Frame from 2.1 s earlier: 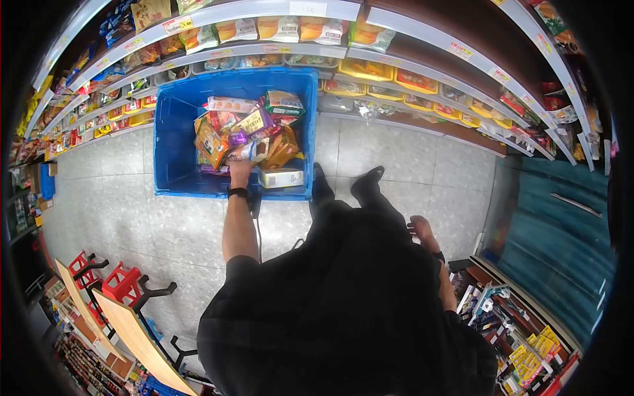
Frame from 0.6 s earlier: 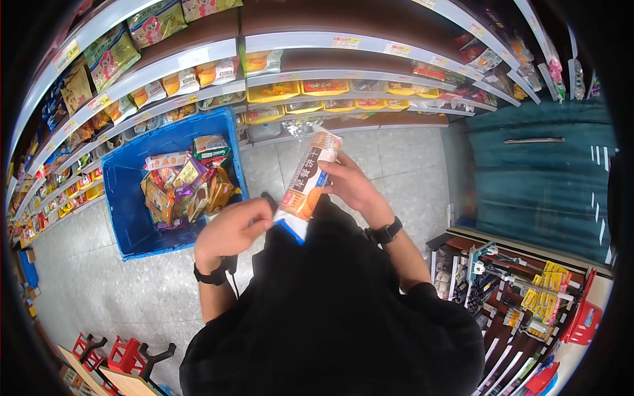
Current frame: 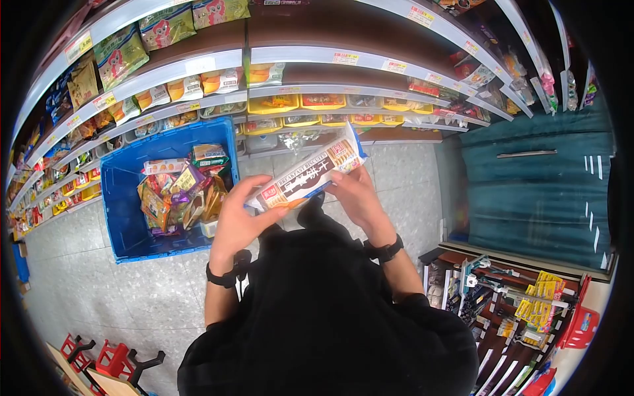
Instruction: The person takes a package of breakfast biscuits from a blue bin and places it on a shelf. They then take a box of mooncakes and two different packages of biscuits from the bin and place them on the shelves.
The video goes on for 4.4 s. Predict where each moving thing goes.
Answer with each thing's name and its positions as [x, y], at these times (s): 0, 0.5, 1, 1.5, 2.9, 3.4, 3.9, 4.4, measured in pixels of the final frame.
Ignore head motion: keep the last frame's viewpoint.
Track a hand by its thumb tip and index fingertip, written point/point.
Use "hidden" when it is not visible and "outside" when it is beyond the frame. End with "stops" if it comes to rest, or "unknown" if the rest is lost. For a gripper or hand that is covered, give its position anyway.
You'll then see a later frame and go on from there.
blue and white breakfast biscuit pack: [305, 176] [298, 179] [316, 164] [418, 143] [459, 134] [410, 147] [372, 144] [410, 140]
left hand: [284, 212]/[271, 181] [269, 207]/[245, 166] [269, 172]/[251, 151] [391, 133]/[376, 125] [447, 128]/[439, 100] [383, 143]/[374, 117] [356, 150]/[346, 129] [416, 152]/[408, 143]
right hand: [334, 172]/[334, 151] [352, 170]/[342, 145] [370, 166]/[354, 144] [451, 149]/[434, 131] [480, 150]/[467, 132] [446, 155]/[428, 155] [411, 146]/[396, 151] [441, 140]/[425, 141]

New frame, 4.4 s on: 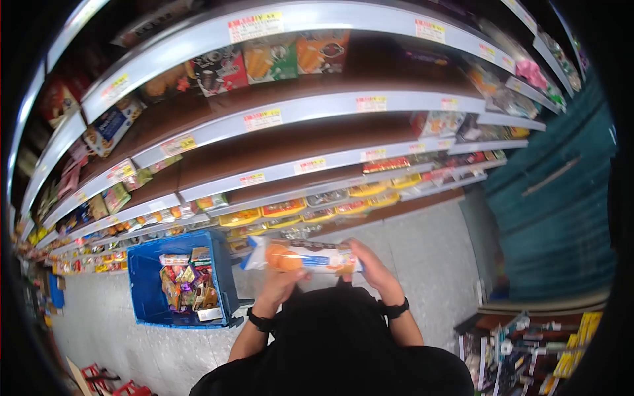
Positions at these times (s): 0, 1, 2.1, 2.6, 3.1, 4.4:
blue and white breakfast biscuit pack: [303, 256] [336, 271] [255, 293] [258, 292] [250, 296] [248, 291]
left hand: [302, 271]/[302, 259] [347, 290]/[341, 270] [274, 316]/[278, 277] [272, 316]/[278, 278] [267, 318]/[270, 281] [268, 311]/[272, 279]
right hand: [354, 244]/[338, 248] [383, 264]/[365, 254] [300, 295]/[289, 281] [301, 293]/[292, 281] [291, 295]/[286, 285] [289, 291]/[283, 284]

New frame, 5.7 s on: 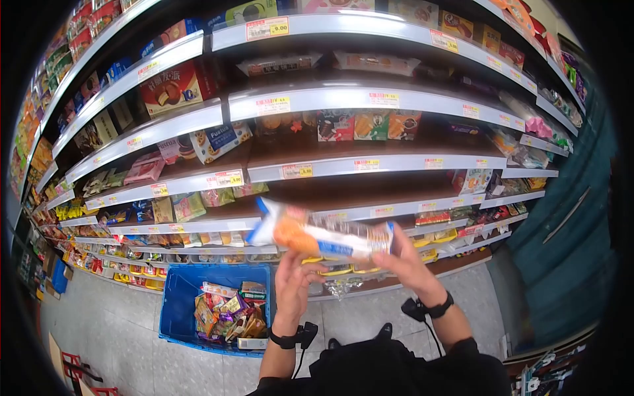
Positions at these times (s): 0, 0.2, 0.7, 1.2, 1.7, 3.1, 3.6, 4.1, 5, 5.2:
blue and white breakfast biscuit pack: [323, 237] [312, 171] [284, 61] [259, 66] [269, 65] hidden hidden hidden hidden hidden
left hand: [300, 269]/[304, 246] [315, 287]/[319, 268] [298, 308]/[305, 301] [296, 305]/[303, 300] [280, 303]/[285, 297] [231, 323]/[234, 323] [238, 331]/[240, 331] [242, 335]/[242, 334] [209, 289]/[208, 287] [205, 283]/[198, 280]
right hand: [375, 255]/[372, 231] [381, 186]/[371, 177] [338, 48]/[336, 69] [293, 54]/[308, 59] [296, 70]/[314, 63] [379, 344]/[384, 345] [337, 371]/[340, 372] outside outside outside

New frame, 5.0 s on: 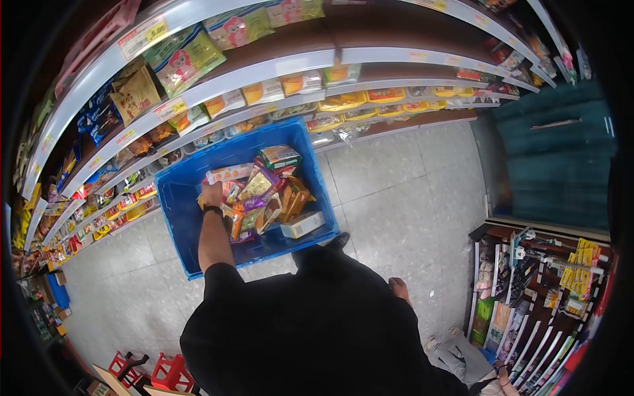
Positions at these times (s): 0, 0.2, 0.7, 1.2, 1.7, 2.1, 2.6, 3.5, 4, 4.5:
red and white biscuit pack: [230, 173] [230, 173] [232, 173] [235, 180] [241, 187] [407, 203] [459, 196] hidden hidden hidden
left hand: [218, 180]/[213, 177] [211, 175]/[198, 176] [219, 176]/[210, 175] [236, 183]/[227, 180] [244, 188]/[231, 187] [389, 232]/[380, 220] [447, 246]/[431, 216] [365, 221]/[356, 211] [383, 202]/[367, 195] [405, 199]/[387, 193]
right hand: [389, 280]/[388, 280] [387, 281]/[386, 280] [390, 273]/[391, 275] [387, 253]/[387, 253] [396, 217]/[393, 213] [432, 200]/[420, 193] [509, 177]/[481, 163] unknown

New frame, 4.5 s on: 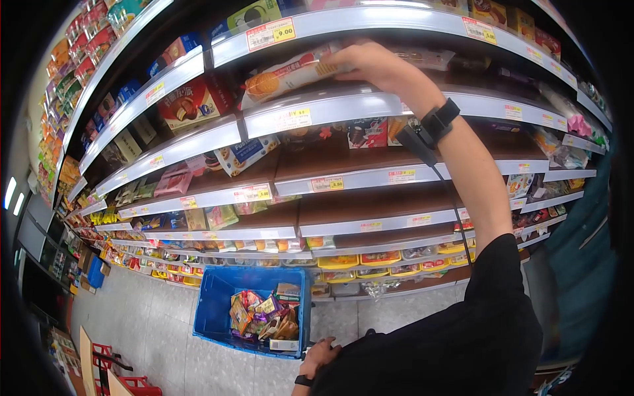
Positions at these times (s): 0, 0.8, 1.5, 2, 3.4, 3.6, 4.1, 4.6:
red and white biscuit pack: [297, 74] [280, 87] stops
gold and brown pastry package: [285, 328] [285, 328] [285, 328] [285, 328] [268, 305] [262, 308] [264, 311] [275, 324]
left hand: [340, 346]/[333, 338] [339, 356]/[335, 350] [288, 350]/[288, 347] [277, 330]/[276, 328] [256, 303]/[255, 301] [244, 295]/[244, 293] [230, 291]/[230, 293] [241, 309]/[251, 296]
right hand: [325, 57]/[326, 57] [340, 74]/[346, 45] [401, 357]/[404, 359] [344, 367]/[348, 366] [350, 379]/[357, 378] [327, 355]/[337, 352] [252, 328]/[268, 303] [263, 329]/[274, 320]

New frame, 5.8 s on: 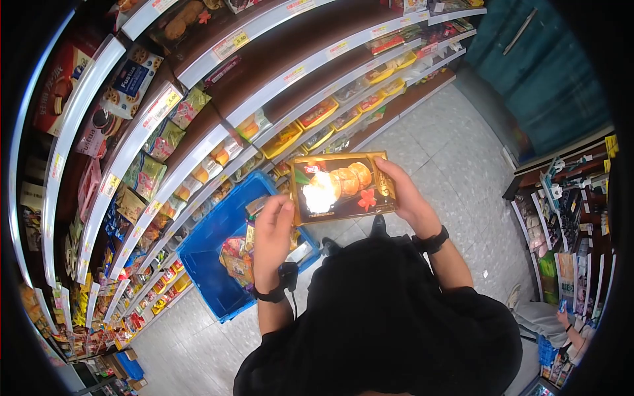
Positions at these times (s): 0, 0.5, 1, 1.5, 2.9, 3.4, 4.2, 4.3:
gold and brown pastry package: [342, 186] [343, 191] [356, 201] [365, 199] [344, 203] [332, 213] [316, 222] [316, 216]
left hand: [292, 204]/[296, 203] [293, 208]/[299, 215] [304, 207]/[311, 217] [316, 201]/[317, 204] [285, 193]/[291, 196] [277, 204]/[291, 196] [268, 219]/[268, 220] [273, 221]/[267, 213]
right hand: [378, 160]/[359, 163] [383, 165]/[365, 169] [388, 175]/[375, 180] [401, 176]/[385, 180] [378, 176]/[363, 177] [362, 185]/[348, 188] [328, 202]/[329, 201] [329, 196]/[328, 190]

